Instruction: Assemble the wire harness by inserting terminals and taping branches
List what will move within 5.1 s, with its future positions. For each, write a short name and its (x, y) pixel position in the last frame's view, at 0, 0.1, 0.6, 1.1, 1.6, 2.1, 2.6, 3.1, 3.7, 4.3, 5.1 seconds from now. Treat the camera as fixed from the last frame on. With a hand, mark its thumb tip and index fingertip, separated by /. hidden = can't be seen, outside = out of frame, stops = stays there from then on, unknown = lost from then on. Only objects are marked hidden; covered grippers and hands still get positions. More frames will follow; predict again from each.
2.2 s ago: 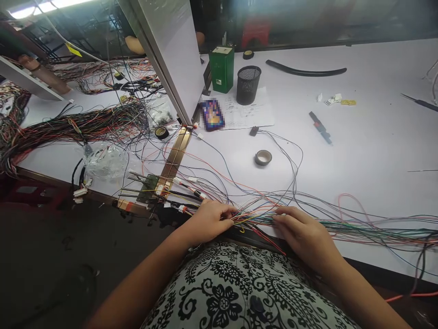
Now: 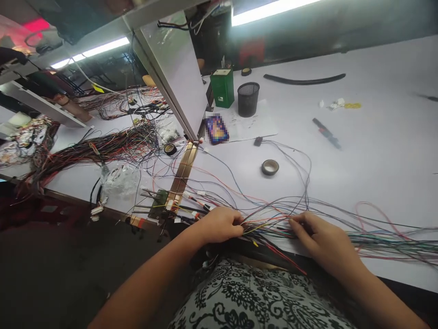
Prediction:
multicolored wire harness: (270, 228) (271, 231) (272, 229) (255, 237) (250, 241) (235, 244) (232, 241) (240, 239) (236, 237) (236, 240) (239, 243)
left hand: (241, 233)/(239, 237) (241, 233)/(240, 234) (241, 238)/(248, 241) (236, 234)/(241, 224) (216, 226)/(219, 224) (185, 224)/(190, 214) (189, 245)/(192, 239) (190, 238)/(191, 238) (194, 206)/(201, 201) (198, 217)/(200, 213) (204, 225)/(204, 223)
right hand: (294, 225)/(296, 227) (294, 227)/(296, 231) (288, 232)/(281, 213) (271, 239)/(261, 239) (267, 245)/(259, 243) (217, 224)/(214, 221) (240, 216)/(237, 213) (226, 209)/(229, 208) (232, 217)/(230, 216) (215, 226)/(213, 229) (226, 226)/(227, 228)

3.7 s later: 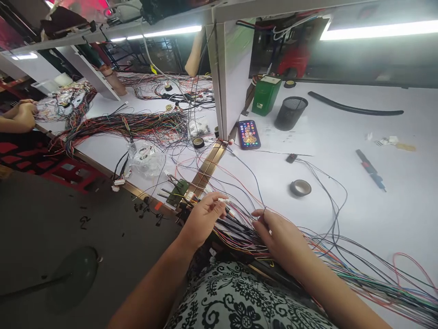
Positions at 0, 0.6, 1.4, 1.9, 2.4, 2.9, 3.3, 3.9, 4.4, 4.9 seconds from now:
multicolored wire harness: (260, 245) (263, 249) (262, 251) (261, 251) (260, 250) (253, 249) (253, 248) (253, 249) (277, 254) (283, 253)
left hand: (225, 202)/(229, 199) (226, 214)/(225, 211) (230, 224)/(228, 221) (232, 226)/(231, 221) (225, 223)/(227, 217) (214, 219)/(218, 224) (234, 226)/(232, 209) (234, 223)/(232, 224) (254, 215)/(251, 221) (248, 201)/(247, 206)
right hand: (256, 223)/(252, 222) (242, 228)/(238, 230) (249, 230)/(250, 233) (245, 234)/(243, 237) (235, 228)/(232, 231) (238, 217)/(236, 219) (235, 225)/(232, 226) (234, 230)/(229, 232) (251, 241)/(247, 247) (255, 239)/(248, 240)

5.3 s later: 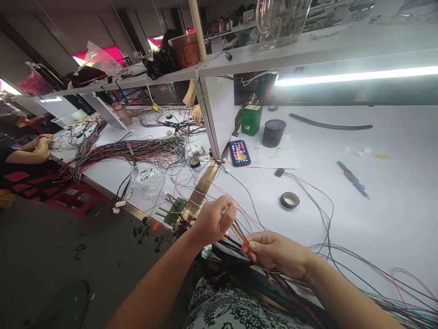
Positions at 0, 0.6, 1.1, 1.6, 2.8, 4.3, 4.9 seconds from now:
black tape roll: (289, 200) (289, 200) (289, 200) (289, 200) (252, 237) (246, 226) (240, 228)
left hand: (232, 208)/(232, 215) (240, 225)/(245, 230) (247, 232)/(250, 238) (247, 230)/(248, 236) (249, 242)/(259, 232) (241, 234)/(245, 221) (242, 259)/(245, 227)
right hand: (251, 244)/(245, 256) (247, 240)/(246, 250) (248, 241)/(247, 253) (269, 223)/(265, 212) (258, 244)/(256, 248) (247, 238)/(243, 234) (245, 237)/(242, 240)

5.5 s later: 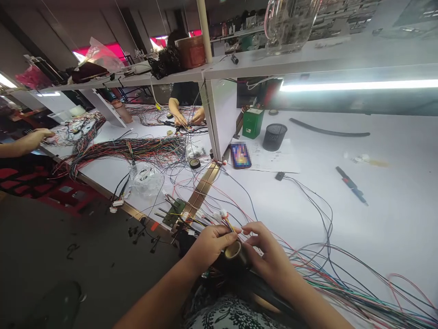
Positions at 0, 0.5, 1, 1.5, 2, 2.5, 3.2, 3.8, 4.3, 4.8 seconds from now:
multicolored wire harness: (260, 263) (262, 263) (264, 262) (266, 260) (267, 261) (266, 261) (278, 262) (271, 263) (266, 267) (270, 274)
black tape roll: (235, 252) (245, 230) (235, 253) (254, 234) (243, 254) (241, 248) (254, 237) (240, 249) (240, 264) (254, 262)
left hand: (239, 234)/(244, 237) (237, 236)/(243, 235) (240, 233)/(245, 233) (232, 229)/(238, 231) (242, 227)/(245, 232) (256, 232)/(259, 235) (260, 248)/(263, 255) (267, 217)/(261, 225) (252, 254)/(252, 255) (256, 249)/(252, 253)
right hand: (249, 248)/(241, 232) (239, 233)/(232, 227) (251, 253)/(242, 232) (256, 239)/(248, 226) (261, 260)/(249, 247) (254, 238)/(249, 229) (256, 236)/(245, 227) (262, 264)/(252, 250) (259, 266)/(259, 263) (268, 265)/(253, 256)

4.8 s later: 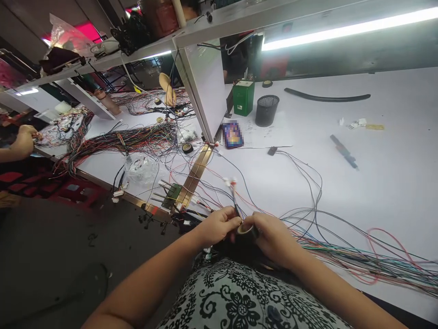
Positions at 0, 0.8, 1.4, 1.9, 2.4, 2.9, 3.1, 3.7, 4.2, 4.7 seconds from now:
multicolored wire harness: (259, 239) (258, 236) (245, 223) (243, 215) (220, 195) (211, 201) (213, 200) (216, 204) stops
black tape roll: (246, 232) (255, 216) (262, 202) (287, 186) stops
left hand: (245, 220)/(243, 224) (243, 223)/(239, 221) (234, 210)/(230, 210) (225, 235)/(226, 209) (201, 203)/(202, 211) (180, 165)/(200, 171) (187, 173)/(197, 170) (209, 180)/(213, 186) (212, 179)/(210, 191) (205, 174)/(209, 186)
right hand: (258, 233)/(244, 227) (246, 221)/(239, 222) (261, 215)/(250, 214) (250, 222)/(248, 213) (228, 194)/(224, 191) (216, 189)/(219, 191) (214, 186)/(215, 192) (213, 192)/(210, 194) (210, 192)/(209, 195) (208, 187)/(211, 193)

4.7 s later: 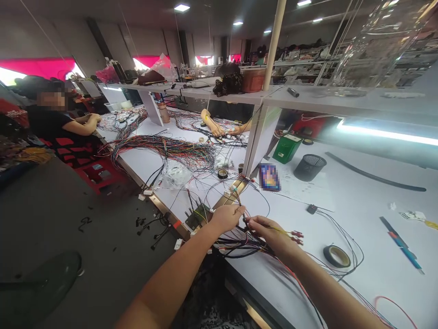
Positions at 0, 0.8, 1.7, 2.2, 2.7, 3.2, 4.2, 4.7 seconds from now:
multicolored wire harness: (252, 243) (253, 243) (248, 242) (248, 246) (253, 245) (285, 274) (295, 274) (305, 287)
left hand: (245, 207)/(241, 219) (212, 205)/(217, 214) (233, 219)/(233, 224) (239, 233)/(236, 220) (246, 256)/(247, 220) (278, 227)/(278, 229) (266, 264)/(279, 264) (284, 273)/(285, 275)
right hand: (250, 222)/(248, 229) (267, 238)/(255, 214) (255, 236)/(250, 232) (250, 238)/(242, 237) (253, 244)/(247, 234) (289, 264)/(279, 264) (295, 296)/(294, 265) (321, 295)/(309, 283)

